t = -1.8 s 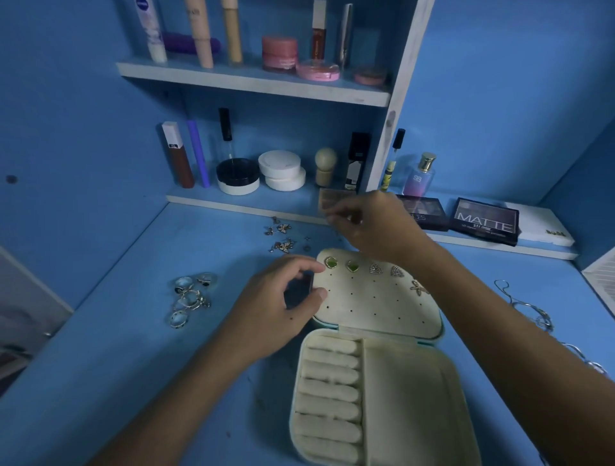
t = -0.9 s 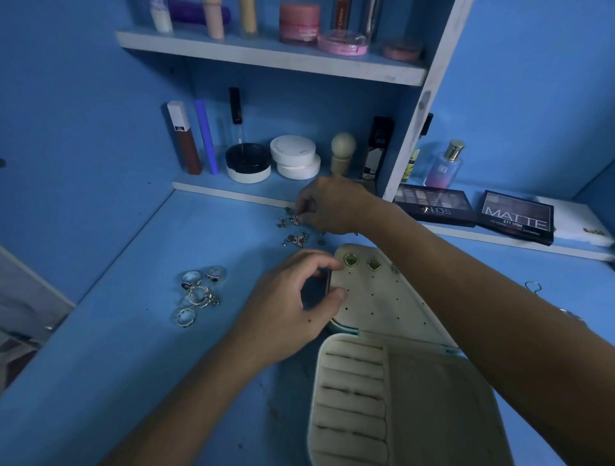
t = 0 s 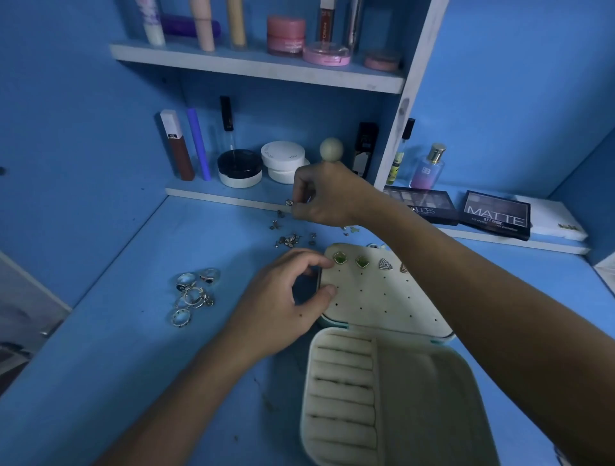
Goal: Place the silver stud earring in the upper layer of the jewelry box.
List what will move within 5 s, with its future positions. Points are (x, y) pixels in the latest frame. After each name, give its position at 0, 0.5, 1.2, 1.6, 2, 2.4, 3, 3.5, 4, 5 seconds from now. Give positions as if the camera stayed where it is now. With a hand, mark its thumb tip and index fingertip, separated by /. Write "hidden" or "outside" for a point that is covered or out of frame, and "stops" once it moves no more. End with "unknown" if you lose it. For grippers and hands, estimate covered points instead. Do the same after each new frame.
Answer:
cream perforated earring panel of the jewelry box: (379, 290) (388, 291) (391, 291) (387, 284) stops
butterfly stud earring: (290, 204) (340, 210) (430, 270) (442, 283) (448, 290) (428, 297) (422, 302) (426, 300) (424, 296) (421, 289)
left hand: (334, 290)/(335, 269) (331, 290)/(334, 269) (333, 288)/(337, 263) (329, 275)/(337, 243) (331, 267)/(337, 216) (333, 270)/(342, 224) (329, 270)/(341, 230) (326, 271)/(342, 229) (328, 271)/(345, 231) (331, 270)/(344, 230)
right hand: (293, 211)/(298, 206) (343, 216)/(352, 214) (439, 274)/(431, 274) (447, 289)/(437, 280) (447, 289)/(453, 293) (434, 300)/(423, 294) (429, 303)/(422, 299) (436, 305)/(427, 300) (430, 302)/(420, 295) (424, 284)/(422, 279)

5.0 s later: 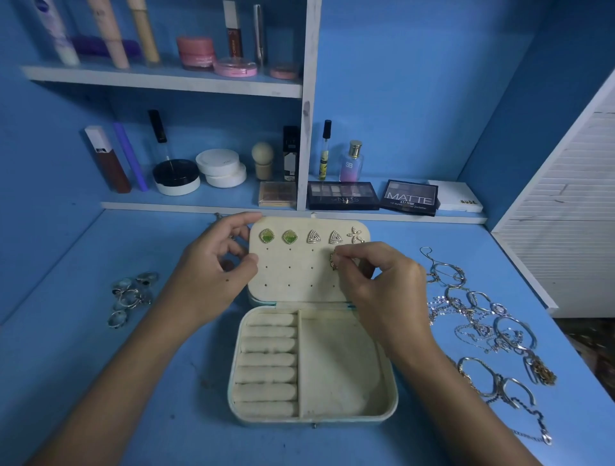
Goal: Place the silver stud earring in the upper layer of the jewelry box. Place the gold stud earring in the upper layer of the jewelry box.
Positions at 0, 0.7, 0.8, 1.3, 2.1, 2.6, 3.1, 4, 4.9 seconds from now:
cream perforated earring panel of the jewelry box: (308, 260) (308, 263) (308, 263) (305, 264) (312, 261) (318, 288) (318, 339) stops
left hand: (258, 256)/(264, 218) (255, 258)/(263, 222) (254, 258)/(262, 221) (254, 259)/(261, 222) (252, 244)/(260, 221) (252, 273)/(251, 265) (239, 364)/(248, 359) (256, 229)/(267, 228) (289, 223)/(297, 220)
right hand: (337, 257)/(334, 253) (351, 249)/(346, 245) (355, 251)/(346, 243) (343, 262)/(335, 246) (351, 272)/(350, 239) (389, 299)/(381, 275) (358, 335)/(362, 309) (348, 356)/(353, 314) (349, 356)/(355, 313)

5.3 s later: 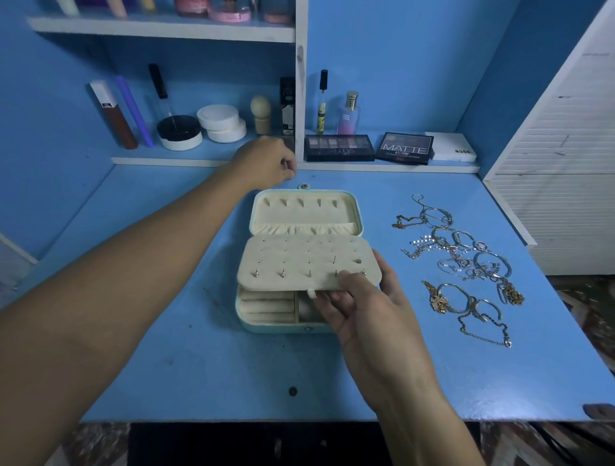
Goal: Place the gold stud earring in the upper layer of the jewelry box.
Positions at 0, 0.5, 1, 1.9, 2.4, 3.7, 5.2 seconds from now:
tiny earring back: (292, 174) (303, 171) (320, 206) (339, 256) (338, 257) stops
left hand: (290, 173)/(292, 175) (293, 173)/(300, 171) (313, 209)/(320, 204) (341, 253)/(343, 253) (340, 253)/(344, 253) (340, 261)/(344, 261) (332, 258)/(334, 262)

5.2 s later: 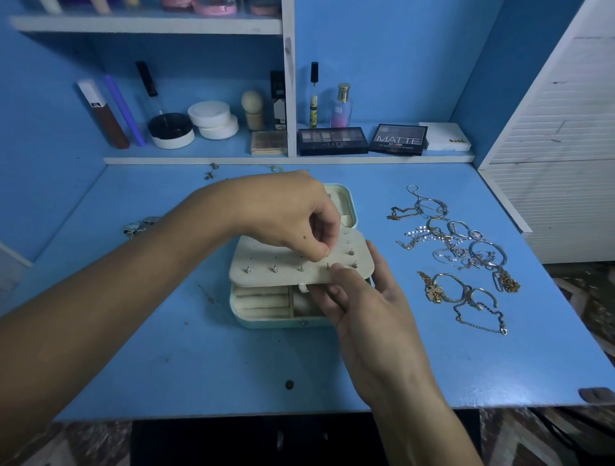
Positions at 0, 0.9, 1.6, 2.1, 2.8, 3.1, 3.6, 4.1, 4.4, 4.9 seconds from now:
cream perforated earring panel of the jewelry box: (301, 262) (298, 212) (299, 193) (299, 203) (297, 207) stops
butterfly stud earring: hidden hidden hidden hidden hidden hidden (219, 181) (224, 181) (227, 180) (224, 164)
left hand: (325, 251)/(328, 255) (232, 161)/(242, 182) (240, 187)/(245, 159) (244, 196)/(250, 169) (244, 197)/(251, 186) (225, 188)/(230, 182) (230, 185)/(231, 180) (230, 186)/(231, 183) (230, 186)/(231, 183) (227, 171)/(237, 168)
right hand: (330, 267)/(328, 232) (353, 202)/(356, 201) (367, 168)/(358, 162) (327, 166)/(325, 176) (325, 178)/(327, 184) stops

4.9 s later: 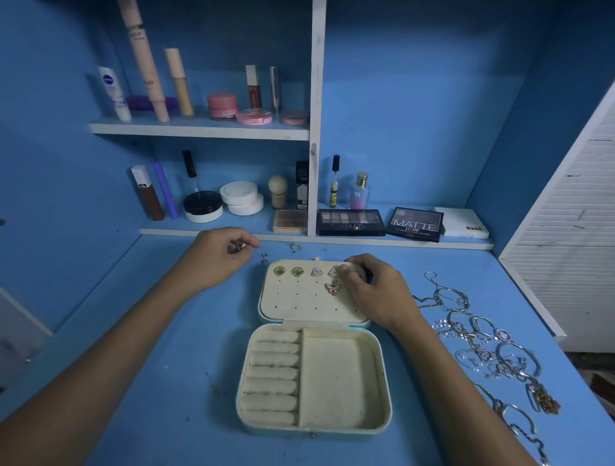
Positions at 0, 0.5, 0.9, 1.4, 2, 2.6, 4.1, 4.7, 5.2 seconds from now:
butterfly stud earring: (246, 246) (272, 257) (296, 278) (316, 289) (317, 287) (317, 290) (322, 285) stops
left hand: (248, 251)/(258, 248) (278, 261)/(286, 256) (298, 282)/(305, 275) (314, 290)/(319, 278) (309, 284)/(321, 281) (310, 287)/(318, 284) (315, 274)/(317, 269) (321, 289)/(319, 275) (325, 294)/(319, 272)
right hand: (343, 263)/(344, 265) (343, 263)/(344, 265) (343, 263)/(344, 262) (344, 262)/(346, 262) (344, 262)/(345, 260) (344, 261)/(346, 259) (346, 259)/(349, 254) (346, 254)/(347, 248) (350, 254)/(351, 247)

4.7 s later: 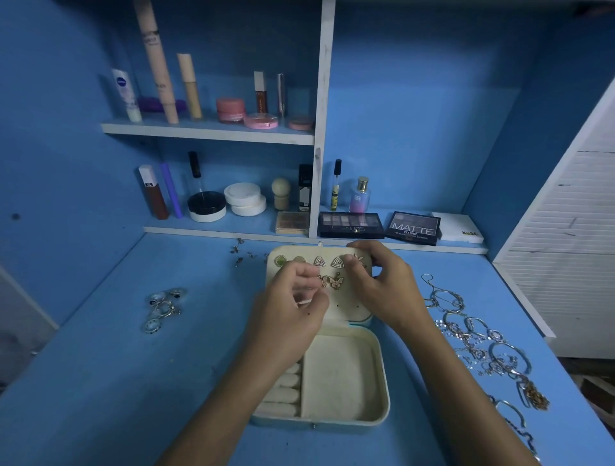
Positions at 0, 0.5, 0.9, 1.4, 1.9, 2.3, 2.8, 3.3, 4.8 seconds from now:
cream perforated earring panel of the jewelry box: (319, 283) (321, 280) (320, 282) (311, 310) (308, 347) (314, 350) stops
butterfly stud earring: (324, 282) (325, 281) (328, 286) (323, 318) hidden hidden hidden hidden hidden
left hand: (324, 287)/(322, 273) (327, 292)/(322, 271) (339, 291)/(287, 245) (304, 311)/(269, 283) (291, 358)/(266, 313) (293, 363)/(265, 314) (293, 365)/(265, 316) (293, 365)/(264, 316) (293, 367)/(269, 316)
right hand: (348, 255)/(348, 249) (351, 255)/(352, 248) (357, 262)/(355, 253) (370, 306)/(358, 306) (354, 358)/(353, 375) (349, 315)/(349, 341) (324, 246)/(321, 251) (330, 247)/(324, 247) (313, 244)/(302, 245)

